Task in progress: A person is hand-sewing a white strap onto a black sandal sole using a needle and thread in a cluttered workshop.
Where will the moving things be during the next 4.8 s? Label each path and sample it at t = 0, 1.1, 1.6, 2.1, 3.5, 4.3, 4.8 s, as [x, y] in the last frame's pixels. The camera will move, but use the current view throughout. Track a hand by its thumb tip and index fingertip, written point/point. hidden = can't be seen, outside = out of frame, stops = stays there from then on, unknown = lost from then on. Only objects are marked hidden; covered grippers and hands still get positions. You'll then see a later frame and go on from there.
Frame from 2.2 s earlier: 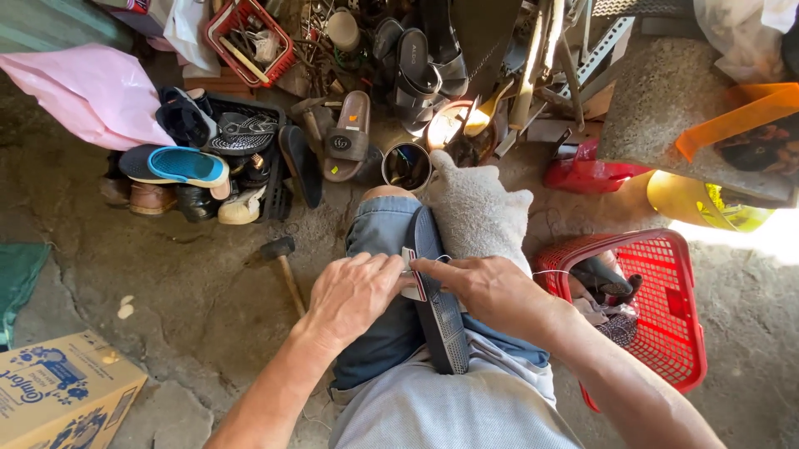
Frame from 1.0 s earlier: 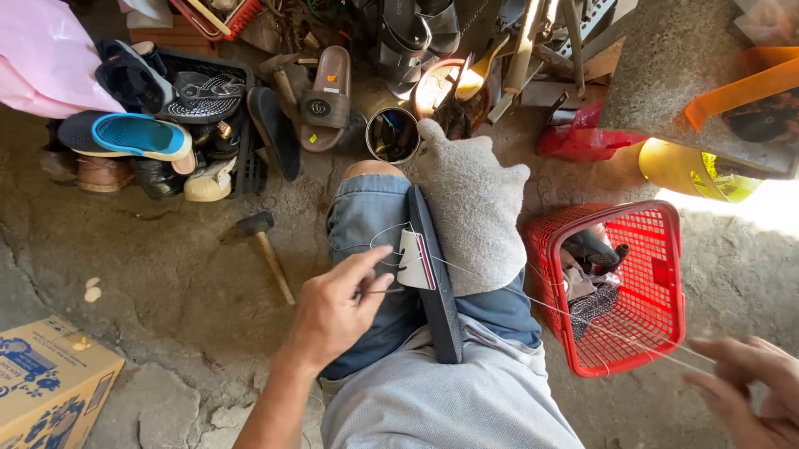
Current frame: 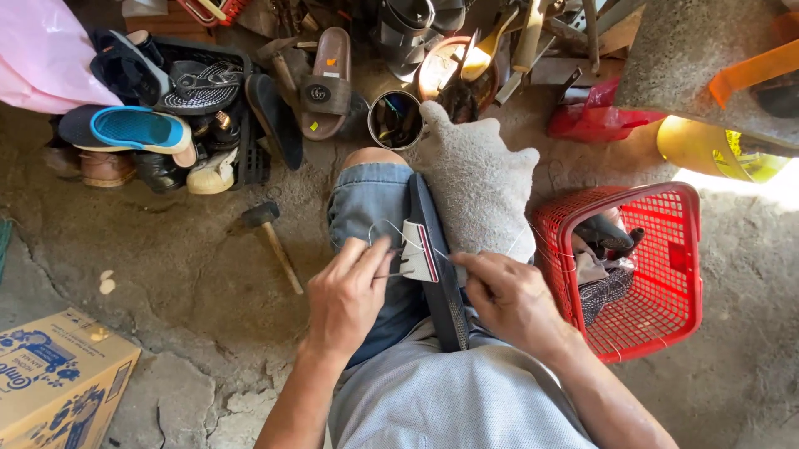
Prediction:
black sandal with white strap: [436, 263] [436, 263] [432, 258] [424, 250] [418, 248] [424, 259] [427, 262]
wooden-handled sewing awl: [385, 276] [389, 334] [351, 305] [390, 273] [395, 255] hidden hidden
white sewing thread: [412, 243] [476, 295] [458, 270] [449, 250] [434, 270] [469, 224] [459, 279]
left hand: [389, 251]/[390, 238] [427, 333]/[433, 331] [385, 301]/[394, 297] [366, 310]/[387, 270] [379, 285]/[414, 249] [366, 266]/[390, 246] [405, 253]/[398, 253]
right hand: [470, 271]/[450, 254] [525, 319]/[509, 343] [467, 288]/[452, 248] [419, 280]/[450, 237] [421, 291]/[440, 253] [562, 192]/[605, 162] [492, 321]/[482, 322]

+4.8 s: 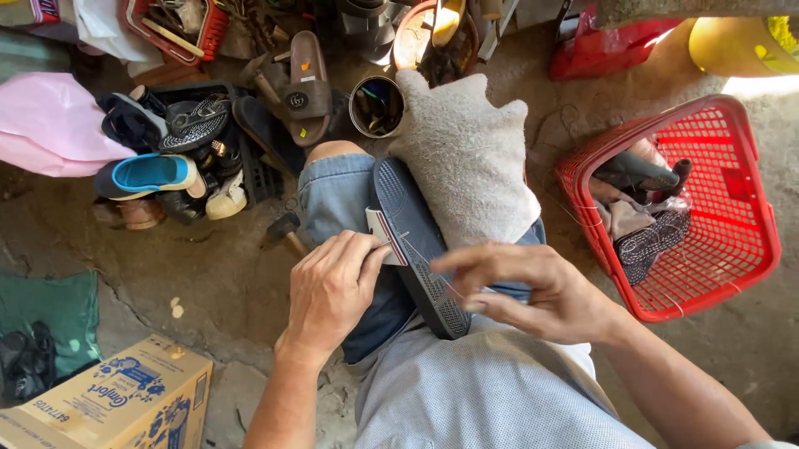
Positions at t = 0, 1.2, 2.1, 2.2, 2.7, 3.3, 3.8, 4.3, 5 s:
wooden-handled sewing awl: hidden hidden [304, 290] [321, 284] [362, 264] [364, 331] [355, 280] [335, 317] [378, 312]
white sewing thread: [431, 264] [412, 230] [364, 247] [382, 248] [462, 236] [389, 286] [429, 242] [436, 236] [429, 243]
left hand: [387, 245]/[382, 247] [392, 256]/[365, 264] [340, 288]/[324, 301] [359, 279]/[346, 290] [369, 246]/[379, 218] [387, 336]/[383, 322] [356, 259]/[360, 235] [370, 312]/[372, 306] [408, 292]/[379, 248]
right hand: [471, 303]/[462, 305] [415, 256]/[375, 232] [484, 291]/[454, 268] [512, 302]/[490, 286] [505, 242]/[497, 205] [401, 267]/[403, 204] [449, 269]/[446, 232] [468, 238]/[478, 251] [442, 254]/[450, 245]

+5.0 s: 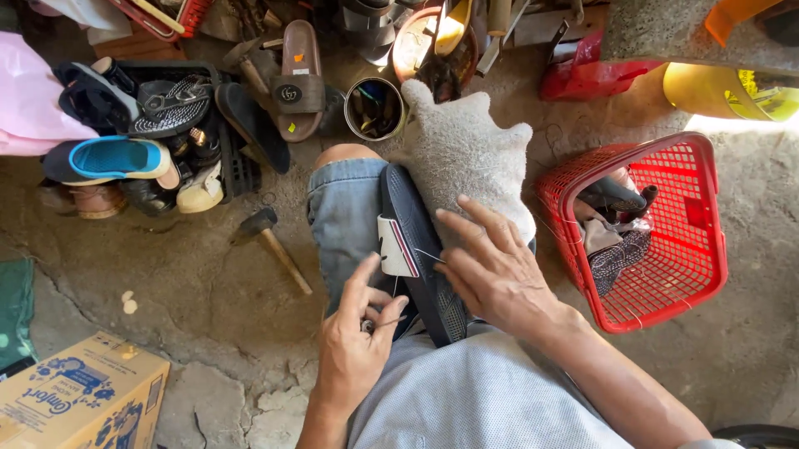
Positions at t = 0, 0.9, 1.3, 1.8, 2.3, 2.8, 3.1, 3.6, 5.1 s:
black sandal with white strap: [418, 254] [415, 257] [407, 246] [417, 250] [410, 240] [411, 236] [410, 231] [419, 248] [409, 263]
wooden-handled sewing awl: [372, 326] [371, 313] [374, 276] [381, 275] [394, 262] hidden hidden hidden hidden
white sewing thread: [424, 254] [425, 263] [416, 252] [428, 257] [441, 238] [441, 238] [441, 238] [464, 204] [389, 295]
left hand: [404, 305]/[376, 258] [384, 301]/[383, 277] [364, 315]/[377, 275] [352, 319]/[376, 274] [351, 306]/[388, 263] [370, 288]/[401, 254] [380, 279]/[411, 240] [355, 272]/[383, 248] [374, 264]/[376, 270]
right hand: [441, 269]/[450, 260] [447, 290]/[433, 260] [402, 304]/[429, 235] [452, 274]/[447, 261] [398, 316]/[443, 246] [420, 292]/[441, 243] [419, 287]/[440, 241] [584, 171]/[614, 147] [418, 267]/[392, 244]

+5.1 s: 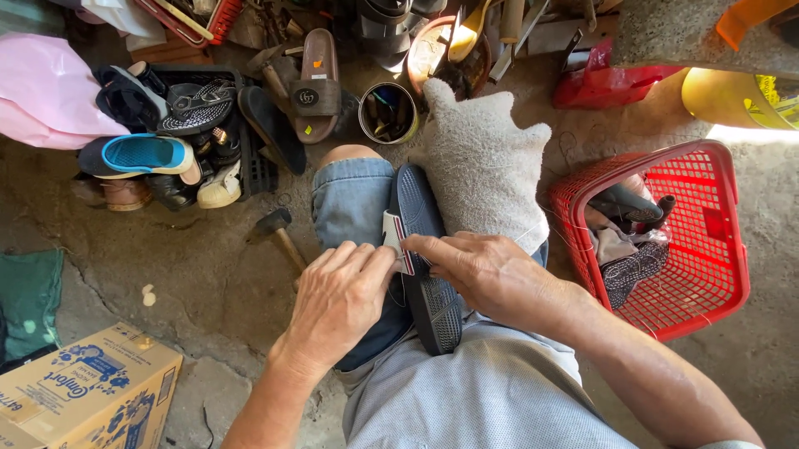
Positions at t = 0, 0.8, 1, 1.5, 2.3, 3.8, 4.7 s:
wooden-handled sewing awl: hidden [337, 282] [374, 278] [375, 270] [370, 294] [387, 298] [367, 324]
white sewing thread: [402, 292] [362, 273] [432, 251] [438, 271] [440, 247] [468, 225] [465, 220]
left hand: [388, 261]/[391, 267] [385, 301]/[330, 299] [416, 299]/[371, 290] [423, 291]/[395, 247] [404, 286]/[395, 279] [405, 274]/[406, 260] [399, 317]/[406, 314]
right hand: [433, 261]/[407, 237] [434, 265]/[400, 242] [455, 260]/[446, 231] [479, 323]/[467, 294] [467, 271]/[460, 231] [591, 143]/[574, 166] [586, 137]/[567, 154]

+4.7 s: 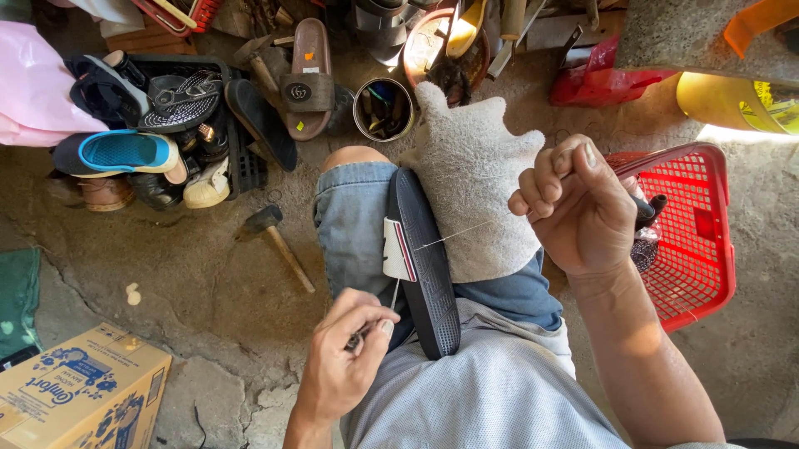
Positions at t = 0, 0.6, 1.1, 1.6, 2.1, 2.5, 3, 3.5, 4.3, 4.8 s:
black sandal with white strap: [419, 263] [419, 263] [419, 263] [412, 258] [408, 254] [406, 251] [406, 241] [409, 238] [429, 273] [467, 284]
wooden-handled sewing awl: [358, 337] [372, 301] [299, 291] [378, 282] [380, 274] [389, 264] hidden hidden [407, 282] [378, 335]
white sewing thread: [459, 233] [460, 216] [459, 235] [438, 224] [438, 224] [438, 224] [438, 224] [438, 224] [426, 243] [535, 280]
left hand: [390, 329]/[398, 326] [386, 301]/[386, 322] [314, 287]/[312, 261] [353, 314]/[375, 275] [345, 316]/[369, 273] [356, 304]/[380, 263] [365, 290]/[393, 253] [383, 268]/[408, 239] [380, 265]/[386, 247] [504, 297]/[510, 285]
right hand: [587, 151]/[567, 169] [530, 102]/[534, 123] [516, 228]/[520, 230] [393, 329]/[438, 261] [398, 316]/[435, 256] [393, 313]/[437, 254] [406, 305]/[436, 253] [406, 299]/[438, 249] [451, 268]/[439, 240] [670, 285]/[592, 238]

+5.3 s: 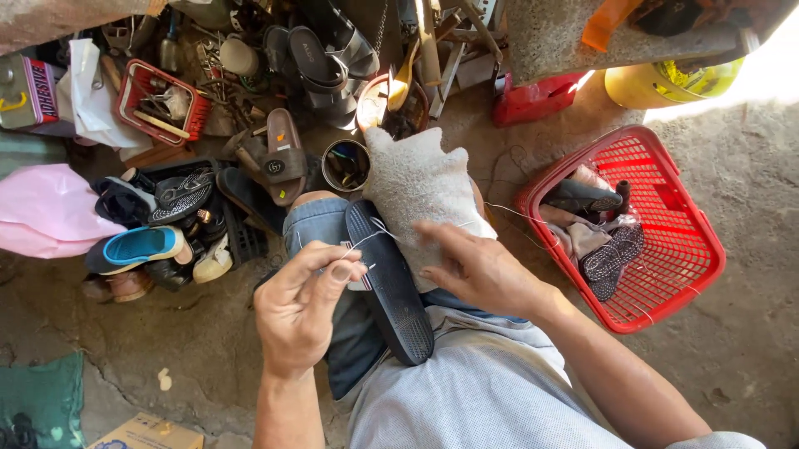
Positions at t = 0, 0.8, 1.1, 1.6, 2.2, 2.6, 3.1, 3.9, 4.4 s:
wooden-handled sewing awl: [285, 314] [285, 314] [285, 314] [348, 278] [338, 289] [333, 296] [253, 369] [341, 312] [331, 391]
white sewing thread: [378, 234] [407, 271] [404, 253] [387, 241] [370, 266] [381, 261] [314, 318] [395, 270] [352, 324]
left hand: [349, 270]/[354, 259] [400, 280]/[395, 269] [390, 248]/[391, 250] [344, 293]/[345, 281] [341, 292]/[343, 289] [368, 302]/[320, 315] [291, 366]/[245, 397] [348, 306]/[349, 291] [347, 358]/[339, 396]
right hand: [433, 276]/[415, 224] [425, 286]/[411, 268] [464, 248]/[450, 254] [422, 272]/[404, 262] [390, 282]/[361, 252] [392, 291]/[356, 275] [406, 277]/[379, 242] [403, 308]/[408, 244] [376, 315]/[382, 244]

